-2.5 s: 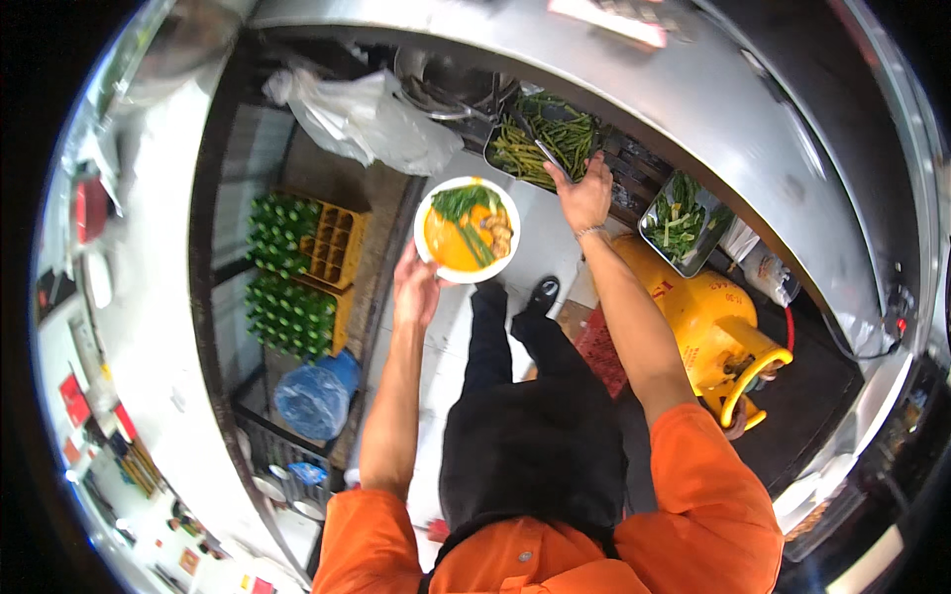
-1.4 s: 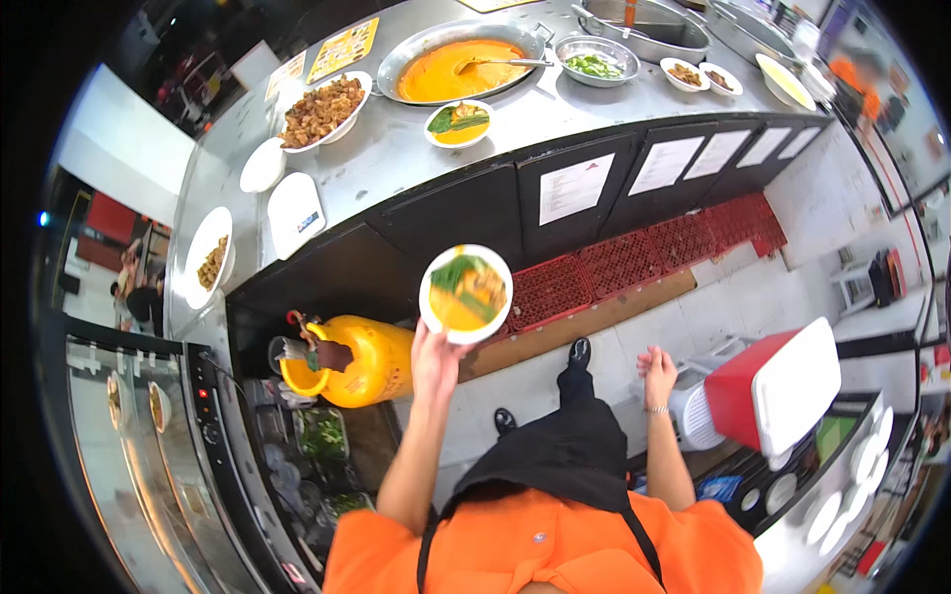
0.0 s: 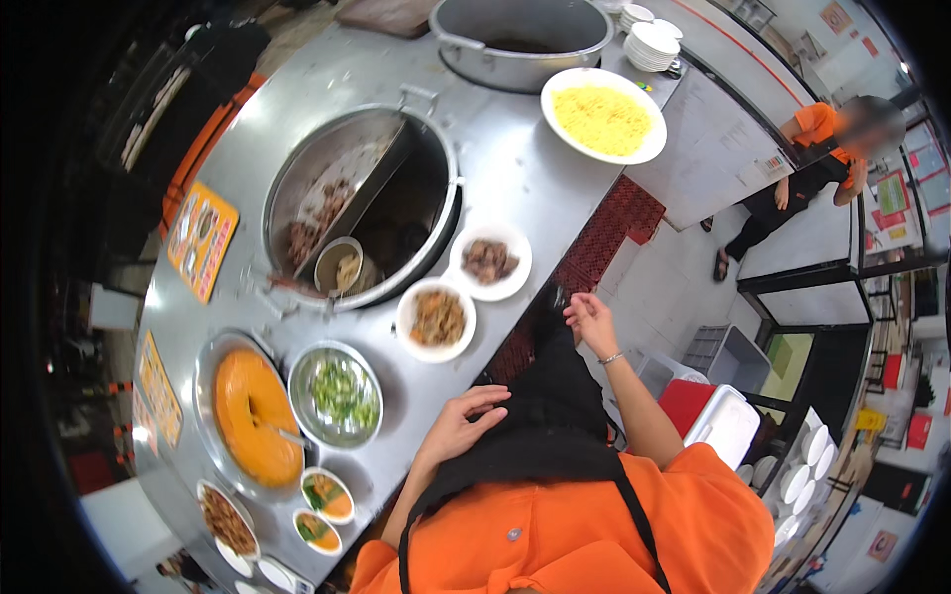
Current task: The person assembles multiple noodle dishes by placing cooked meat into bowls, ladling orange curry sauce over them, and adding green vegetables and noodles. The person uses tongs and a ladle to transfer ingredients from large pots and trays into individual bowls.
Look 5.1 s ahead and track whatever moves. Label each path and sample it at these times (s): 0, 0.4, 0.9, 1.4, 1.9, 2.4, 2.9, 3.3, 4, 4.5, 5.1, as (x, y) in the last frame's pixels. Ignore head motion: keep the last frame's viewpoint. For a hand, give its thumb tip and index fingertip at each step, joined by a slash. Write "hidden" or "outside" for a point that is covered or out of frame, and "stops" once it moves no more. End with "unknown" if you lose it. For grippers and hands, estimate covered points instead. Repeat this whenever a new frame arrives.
white bowl of orange curry with greens: (316, 532) (316, 532) (316, 532) (316, 532) (316, 532) (316, 532) (316, 532) (316, 532) (336, 539) (370, 393) (263, 149)
white bowl of orange curry with greens: (327, 495) (327, 495) (327, 495) (327, 495) (327, 495) (327, 495) (327, 495) (327, 495) (341, 487) (395, 283) (387, 45)
brown serving tray: (389, 13) (389, 13) (395, 11) (398, 19) (316, 75) (299, 114) stops
left hand: (498, 408)/(503, 390) (441, 84)/(443, 87) (411, 30)/(404, 40) (391, 40)/(387, 42) (301, 106)/(295, 109) (386, 73)/(380, 77) (563, 355)/(555, 346) (356, 547)/(356, 549) (354, 555)/(346, 553) (370, 432)/(352, 413) (264, 168)/(259, 168)
right hand: (576, 299)/(572, 299) (636, 186)/(628, 186) (634, 160)/(631, 164) (801, 120)/(784, 105) (768, 93)/(754, 77) (734, 108)/(729, 95) (625, 135)/(621, 129) (430, 447)/(434, 448) (352, 466)/(349, 462) (451, 248)/(435, 241) (425, 30)/(422, 38)

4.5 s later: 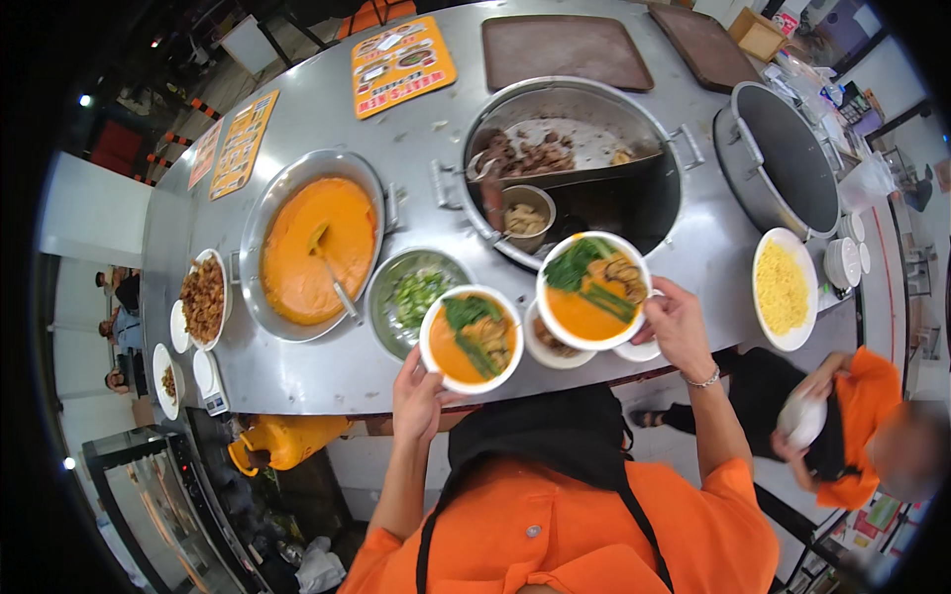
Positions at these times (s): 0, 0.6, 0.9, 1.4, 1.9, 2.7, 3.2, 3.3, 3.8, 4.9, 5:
white bowl of orange curry with greens: (471, 339) (528, 52) (502, 71) (511, 66) (517, 60) stops
white bowl of orange curry with greens: (593, 290) (711, 85) (616, 35) (514, 27) stops
white bowl of dark beef chunks: (639, 345) (639, 345) (639, 345) (639, 345) (639, 345) (639, 345) (639, 345) (639, 345) (639, 345) (628, 318) (626, 317)
left hand: (442, 369)/(433, 337) (520, 69)/(512, 63) (491, 75)/(488, 76) (501, 70)/(488, 73) (725, 321)/(731, 319) (629, 473)/(614, 470) (656, 479)/(646, 474) (664, 466)/(644, 459) (690, 377)/(683, 393) (617, 349)/(594, 349) (616, 351)/(593, 350)
right hand: (649, 302)/(637, 283) (735, 105)/(727, 107) (633, 46)/(630, 52) (532, 31)/(529, 36) (747, 99)/(725, 94) (679, 358)/(665, 354) (661, 428)/(654, 426) (635, 438)/(627, 438) (833, 371)/(825, 373) (771, 228)/(780, 237) (772, 232)/(780, 238)

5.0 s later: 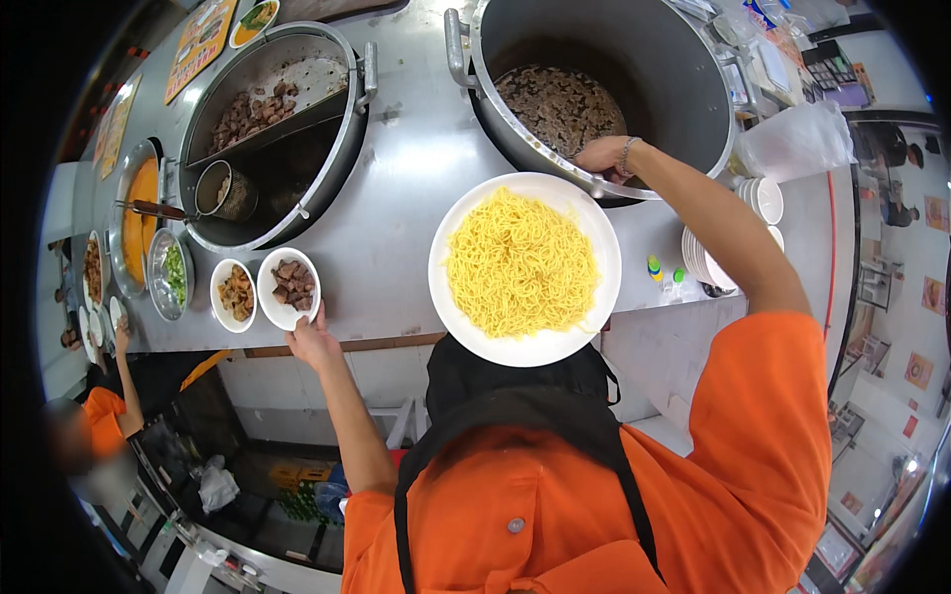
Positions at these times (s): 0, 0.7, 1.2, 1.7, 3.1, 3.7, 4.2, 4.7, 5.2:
white bowl of dark beef chunks: (290, 287) (354, 250) (395, 222) (396, 241) (443, 159) (595, 57) (616, 75) (551, 23) outside
long metal ladle: (597, 181) (597, 88) (594, 114) (590, 103) (679, 146) (777, 87) (797, 121) (775, 145) (665, 163)
left hand: (303, 316)/(291, 312) (359, 306)/(333, 286) (380, 284)/(350, 259) (384, 302)/(353, 275) (412, 213)/(382, 183) (573, 73)/(561, 49) (590, 88)/(578, 59) (520, 39)/(518, 18) outside
right hand: (574, 173)/(584, 184) (619, 115)/(622, 119) (621, 137)/(626, 136) (613, 119)/(615, 124) (756, 169)/(763, 168) (898, 198)/(901, 201) (880, 252)/(887, 254) (883, 276)/(879, 279) (740, 225)/(746, 233)

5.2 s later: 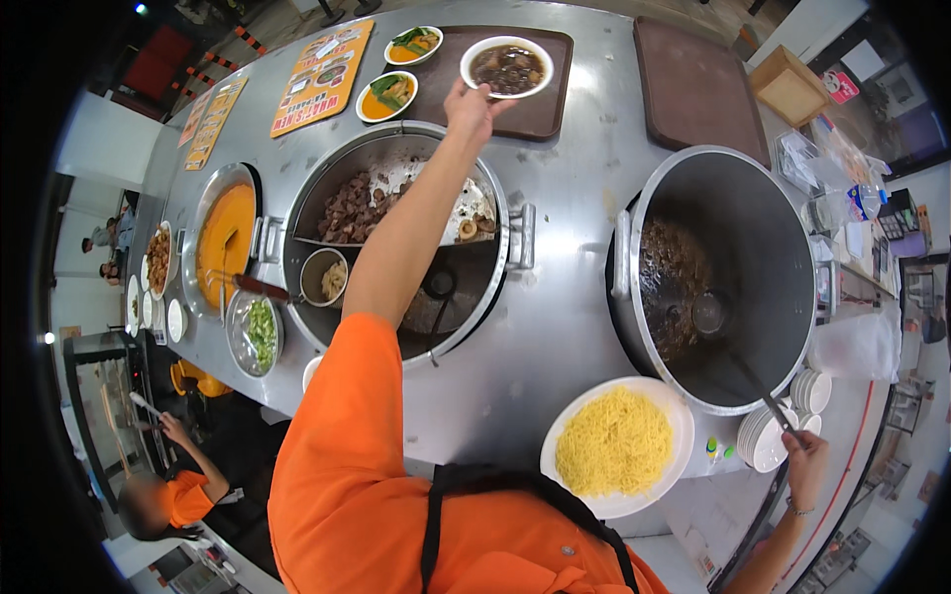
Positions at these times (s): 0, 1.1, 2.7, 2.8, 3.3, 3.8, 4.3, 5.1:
white bowl of dark beef chunks: (507, 67) (475, 45) (475, 45) (475, 45) (475, 45) (475, 45) (475, 45) hidden
long metal ladle: (750, 374) (730, 364) (709, 379) (712, 387) hidden hidden hidden (701, 346)
white soup bowl: (770, 438) (770, 438) (770, 438) (770, 438) (770, 438) (766, 428) (740, 476) (550, 440)
left hand: (488, 87)/(481, 69) (317, 410)/(302, 397) (444, 150)/(462, 145) (454, 189)/(468, 190) (811, 449)/(813, 440) (778, 395)/(782, 386) (723, 489)/(730, 470) (538, 486)/(514, 459)
right hand: (790, 440)/(792, 443) (756, 379)/(765, 381) (725, 400)/(733, 400) (726, 398)/(732, 398) (719, 382)/(740, 365) (741, 526)/(745, 519) (843, 478)/(846, 468) (744, 361)/(745, 355)

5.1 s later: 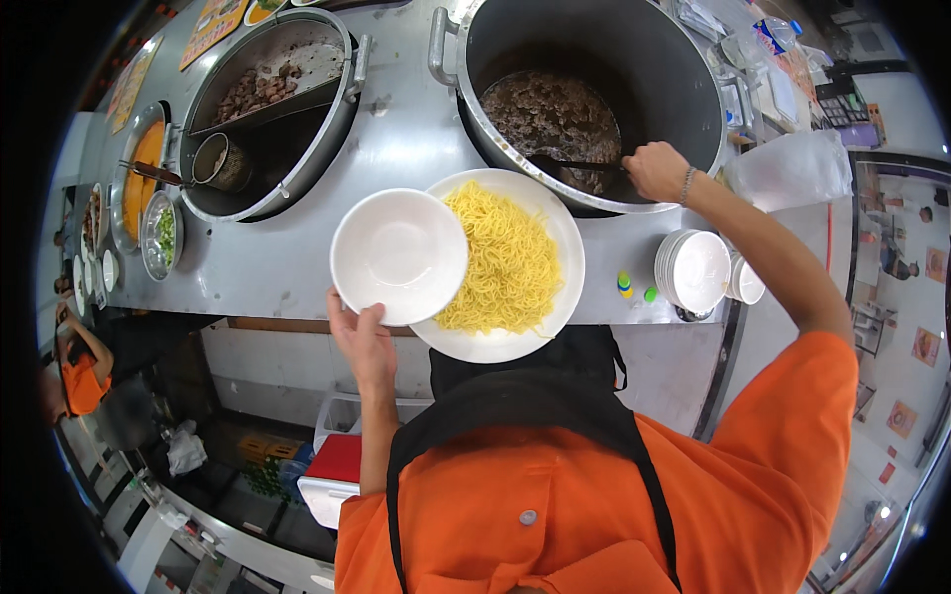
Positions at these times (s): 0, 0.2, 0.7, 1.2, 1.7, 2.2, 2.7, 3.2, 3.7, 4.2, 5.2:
long metal ladle: (587, 165) (548, 139) (554, 135) (606, 131) (619, 97) (538, 122) (558, 143) (616, 160) (768, 69) (792, 136) (694, 110)
white soup bowl: (398, 257) (387, 258) (412, 256) (419, 230) (421, 212) (392, 277) (423, 258) (436, 240) (548, 108) (609, 75) outside
left hand: (381, 306)/(353, 275) (374, 308)/(345, 281) (397, 306)/(371, 282) (403, 284)/(375, 254) (402, 265)/(372, 242) (390, 331)/(357, 313) (413, 313)/(381, 292) (420, 293)/(387, 269) (536, 138)/(496, 111) (592, 93)/(563, 69) outside
right hand: (644, 179)/(644, 173) (598, 159)/(600, 155) (563, 153)/(566, 155) (666, 143)/(673, 141) (690, 116)/(696, 108) (573, 142)/(575, 143) (574, 163)/(578, 162) (671, 170)/(674, 161) (889, 134)/(893, 137) (861, 256)/(872, 245) (805, 192)/(805, 195)

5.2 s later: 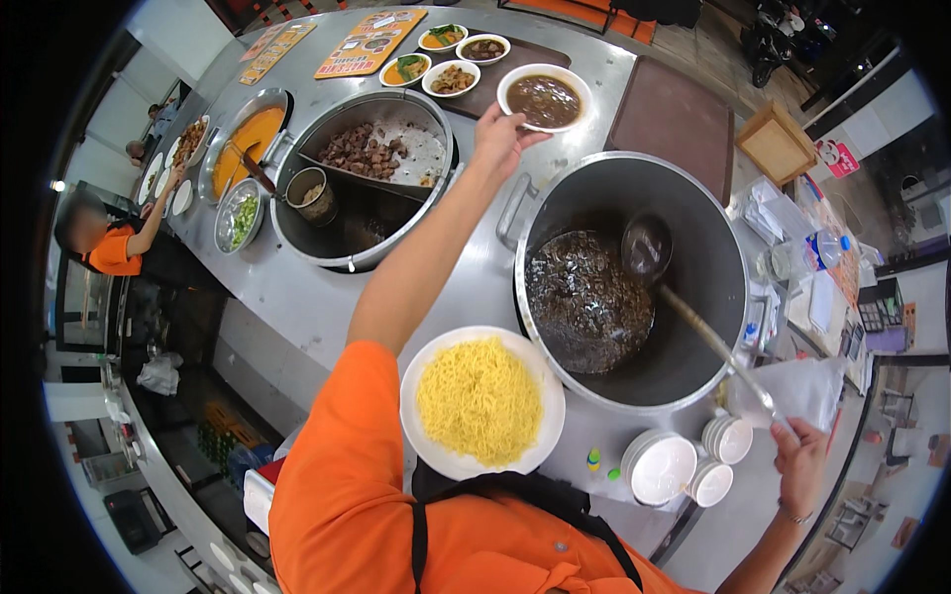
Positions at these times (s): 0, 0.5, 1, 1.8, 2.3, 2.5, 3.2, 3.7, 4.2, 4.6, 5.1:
long metal ladle: (706, 334) (678, 367) (659, 370) (644, 383) (644, 383) hidden hidden hidden hidden hidden hidden
white soup bowl: (544, 98) (514, 82) stops
white bowl: hidden hidden hidden hidden hidden hidden outside outside outside outside (248, 480)
white bowl: hidden hidden hidden hidden hidden hidden outside outside (266, 591) (264, 586) (287, 481)
left hand: (523, 116)/(522, 97) (499, 93)/(496, 88) (489, 91)/(494, 82) (457, 513)/(456, 514) (487, 515)/(488, 517) (491, 521)/(491, 524) (486, 546)/(500, 541) outside outside outside (255, 487)/(247, 474)
right hand: (777, 428)/(778, 430) (713, 422)/(716, 429) (686, 414)/(694, 415) (674, 410)/(698, 391) (568, 530)/(574, 546) (552, 516)/(566, 515) (548, 455)/(553, 450) (369, 494)/(374, 492) (270, 584)/(276, 573) (267, 572)/(273, 574) (330, 466)/(327, 454)

